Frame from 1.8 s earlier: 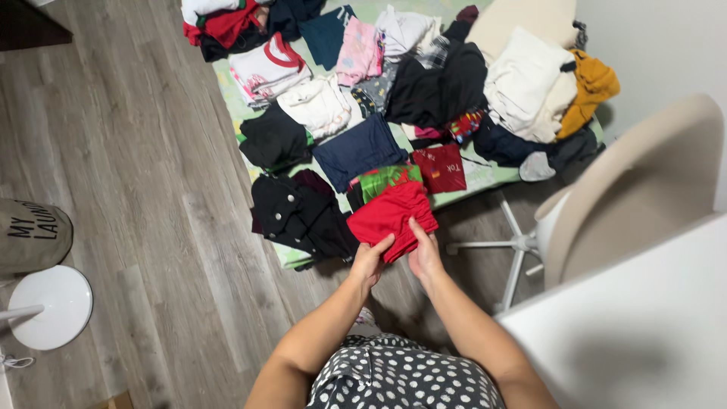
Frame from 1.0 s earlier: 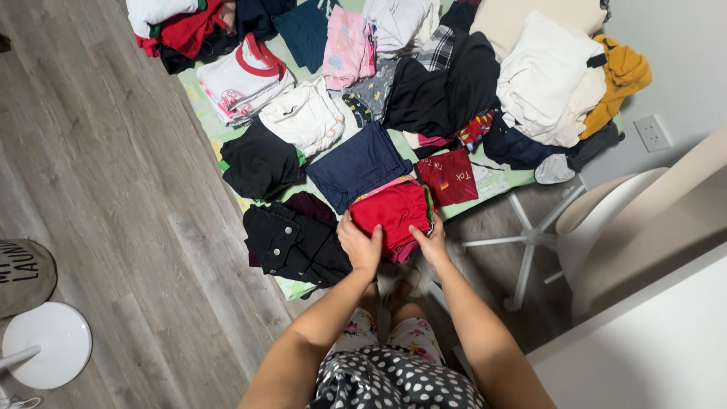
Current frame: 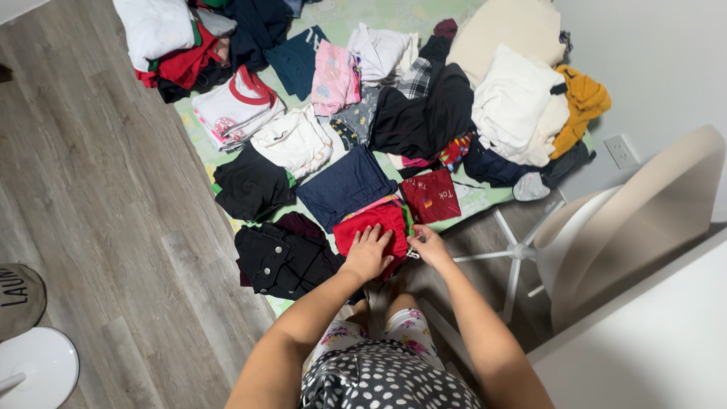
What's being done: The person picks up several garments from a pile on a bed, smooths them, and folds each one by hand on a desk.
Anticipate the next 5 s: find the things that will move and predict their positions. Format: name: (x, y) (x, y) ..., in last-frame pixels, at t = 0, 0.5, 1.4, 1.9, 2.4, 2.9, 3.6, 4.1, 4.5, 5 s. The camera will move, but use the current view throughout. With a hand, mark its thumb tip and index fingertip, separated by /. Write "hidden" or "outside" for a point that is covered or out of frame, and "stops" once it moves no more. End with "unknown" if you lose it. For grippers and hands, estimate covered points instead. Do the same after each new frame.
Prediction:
red shorts: (370, 228) (378, 250) stops
red tropical floral garment: (456, 150) (456, 150) (467, 115) (457, 91) (397, 176) (424, 277) (433, 283) outside outside outside
left hand: (391, 260)/(390, 229) (420, 185)/(419, 173) (430, 149)/(434, 127) (446, 129)/(446, 119) (411, 197)/(406, 198) (390, 241)/(385, 208) (423, 258)/(426, 238) (529, 353)/(534, 324) (528, 403)/(569, 385) (492, 324)/(508, 299)
right hand: (406, 236)/(412, 224) (439, 180)/(442, 176) (470, 124)/(469, 130) (467, 118)/(452, 114) (450, 187)/(432, 175) (450, 223)/(419, 203) (450, 267)/(441, 254) (618, 396)/(625, 389) (546, 375)/(584, 375) (525, 340)/(543, 327)

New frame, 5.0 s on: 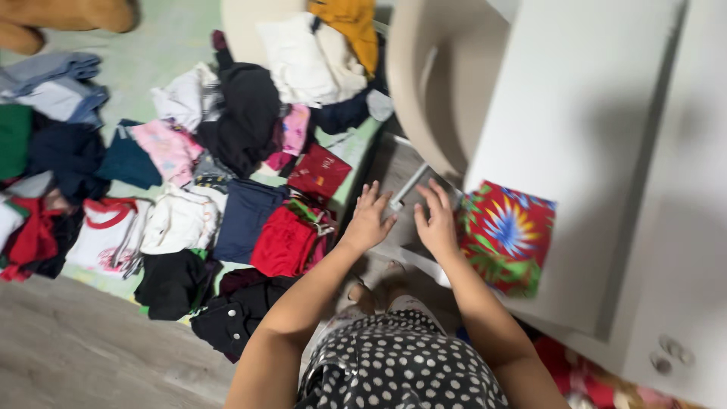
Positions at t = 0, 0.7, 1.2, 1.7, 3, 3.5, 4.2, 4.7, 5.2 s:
pink cartoon-print garment: (294, 130) (294, 130) (263, 132) (257, 122) (409, 248) (486, 252) (493, 239) (512, 213) (512, 213)
left hand: (395, 218)/(390, 191) (295, 167)/(288, 160) (237, 138)/(240, 139) (242, 173)/(255, 174) (451, 274)/(415, 220) (462, 251)/(456, 235) (464, 268)/(450, 269) (445, 261)/(424, 239) (332, 258)/(329, 252)
right hand: (418, 208)/(420, 188) (302, 163)/(303, 159) (277, 151)/(279, 150) (290, 118)/(267, 115) (431, 223)/(401, 209) (545, 218)/(506, 214) (493, 217)/(504, 197) (445, 237)/(442, 215) (356, 242)/(348, 235)

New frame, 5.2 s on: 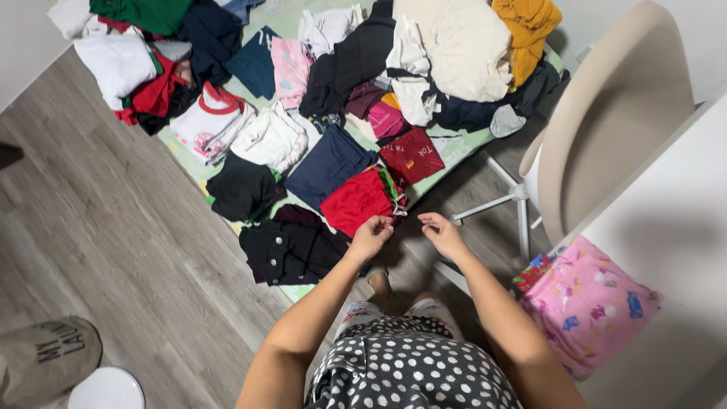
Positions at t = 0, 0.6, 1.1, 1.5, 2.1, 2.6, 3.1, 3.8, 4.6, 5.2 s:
magenta shorts: (385, 118) (385, 118) (369, 118) (333, 64) (319, 111) (308, 130) (251, 75) (338, 158) (526, 210) (597, 305)
left hand: (391, 229)/(389, 222) (384, 152)/(384, 150) (369, 142)/(368, 144) (329, 88)/(316, 72) (317, 124)/(318, 124) (316, 159)/(316, 156) (249, 84)/(251, 71) (316, 123)/(282, 83) (452, 191)/(435, 173) (513, 247)/(518, 231)
right hand: (422, 226)/(418, 216) (395, 145)/(390, 141) (363, 119)/(368, 122) (347, 60)/(342, 61) (340, 116)/(340, 107) (299, 138)/(295, 127) (259, 53)/(252, 41) (428, 63)/(411, 53) (622, 222)/(635, 206) (722, 275)/outside

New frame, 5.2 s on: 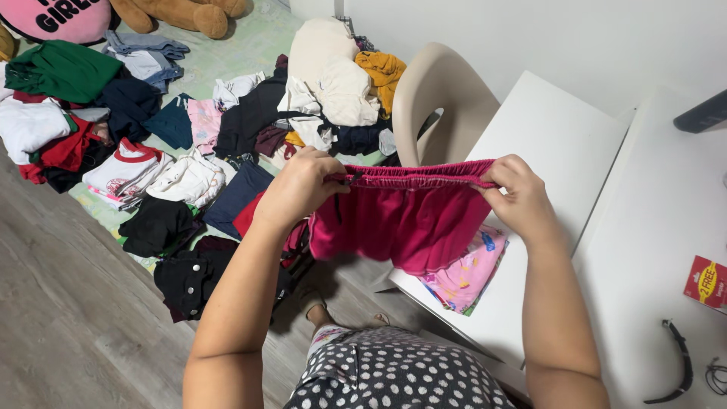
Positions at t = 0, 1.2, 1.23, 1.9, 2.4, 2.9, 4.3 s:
magenta shorts: (403, 216) (422, 195) (420, 195) (443, 210) (401, 204) (363, 208) (450, 250)
left hand: (345, 191)/(342, 175) (426, 184)/(430, 152) (424, 183)/(427, 153) (433, 195)/(460, 136) (390, 206)/(399, 165) (351, 210)/(351, 173) (389, 254)/(394, 244)
right hand: (481, 187)/(483, 182) (437, 207)/(453, 180) (437, 207)/(454, 182) (427, 200)/(444, 179) (447, 223)/(439, 229) (398, 191)/(367, 205) (503, 309)/(489, 299)

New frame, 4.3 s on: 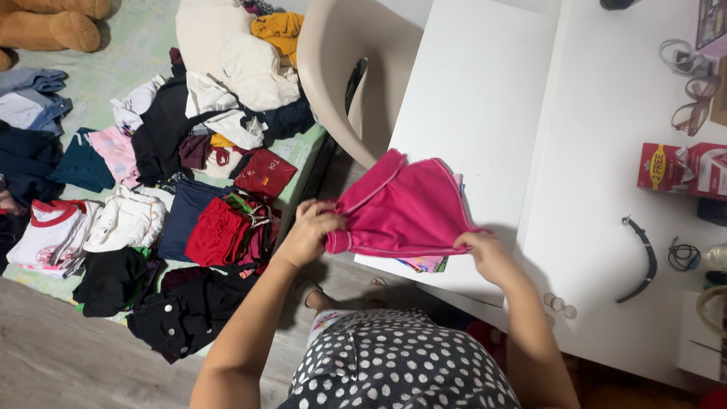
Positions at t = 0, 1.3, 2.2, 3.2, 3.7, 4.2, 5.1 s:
magenta shorts: (403, 210) (391, 214) (418, 203) (384, 212) (312, 288) (230, 288) (228, 312)
left hand: (342, 239)/(342, 228) (323, 257)/(340, 243) (395, 186)/(373, 166) (349, 224)/(357, 200) (286, 293)/(299, 276) (200, 295)/(212, 285) (228, 305)/(226, 288)
right hand: (474, 247)/(457, 242) (417, 203)/(412, 198) (429, 220)/(424, 208) (416, 200)/(394, 192) (308, 262)/(302, 277) (229, 264)/(228, 260) (232, 288)/(209, 271)

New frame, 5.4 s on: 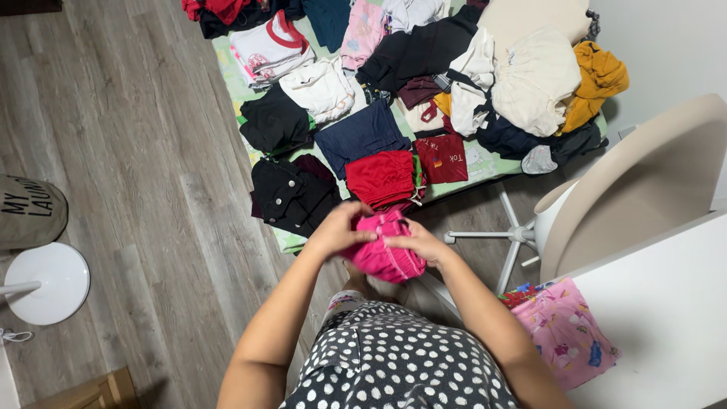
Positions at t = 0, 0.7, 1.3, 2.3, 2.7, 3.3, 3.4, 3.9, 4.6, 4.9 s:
magenta shorts: (384, 247) (428, 225) (480, 267) (528, 239) (465, 251) (421, 274) (414, 269) (424, 249) (480, 213) (450, 256)
left hand: (376, 242)/(370, 214) (443, 231)/(449, 222) (497, 264)/(508, 245) (526, 256)/(544, 260) (454, 258)/(440, 220) (463, 244)/(464, 240) (458, 252)/(456, 250) (315, 207)/(319, 208) (380, 207)/(370, 171) (390, 205)/(399, 188)
right hand: (386, 244)/(380, 223) (449, 247)/(468, 209) (410, 292)/(409, 276) (477, 259)/(481, 228) (501, 229)/(491, 217) (414, 318)/(396, 293) (437, 261)/(432, 239) (551, 223)/(503, 222) (498, 221)/(527, 233) (500, 266)/(498, 247)

